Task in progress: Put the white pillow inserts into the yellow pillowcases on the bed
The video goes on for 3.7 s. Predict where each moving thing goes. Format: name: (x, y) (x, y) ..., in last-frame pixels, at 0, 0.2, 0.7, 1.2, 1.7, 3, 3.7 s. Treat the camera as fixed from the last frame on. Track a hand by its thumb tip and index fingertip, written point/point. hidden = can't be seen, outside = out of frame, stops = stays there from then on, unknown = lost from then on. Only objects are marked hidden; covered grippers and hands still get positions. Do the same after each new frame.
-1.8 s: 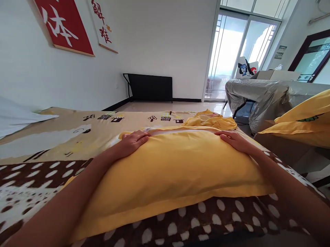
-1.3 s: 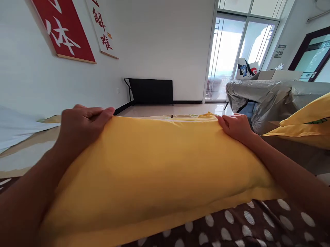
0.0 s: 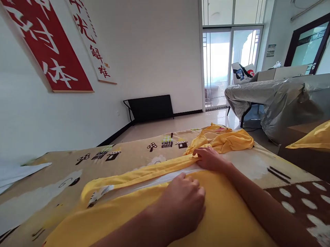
yellow pillowcase: (150, 202) (167, 187) (175, 172) (173, 170) (174, 170) (175, 169) (174, 172)
white pillow insert: (147, 185) (165, 180) (170, 180) (151, 183) (153, 188) hidden (151, 191)
left hand: (206, 203)/(198, 205) (233, 186)/(227, 188) (223, 168)/(221, 162) (219, 167)/(214, 173) (216, 164)/(216, 166) unknown
right hand: (202, 163)/(196, 160) (216, 155)/(209, 154) (223, 151)/(216, 145) (223, 150)/(219, 143) (213, 149)/(212, 144) (221, 151)/(215, 145) (220, 154)/(213, 148)

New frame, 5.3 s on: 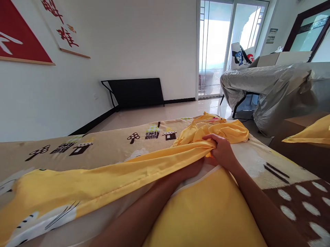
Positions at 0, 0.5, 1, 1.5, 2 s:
white pillow insert: hidden (101, 220) (102, 219) (109, 212) (115, 209)
right hand: (213, 151)/(203, 140) (211, 151)/(202, 147) (210, 152)/(202, 147) (213, 149)/(205, 143) (210, 147)/(204, 146)

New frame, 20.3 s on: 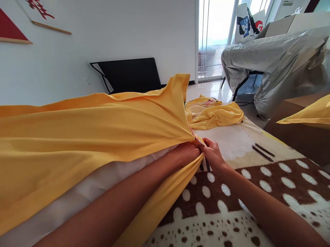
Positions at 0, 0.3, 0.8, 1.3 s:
left hand: (200, 150)/(202, 151) (203, 147)/(205, 144) (198, 146)/(202, 146) unknown
right hand: (198, 145)/(198, 145) (199, 141)/(200, 141) (198, 145)/(199, 148) (196, 151)/(195, 152)

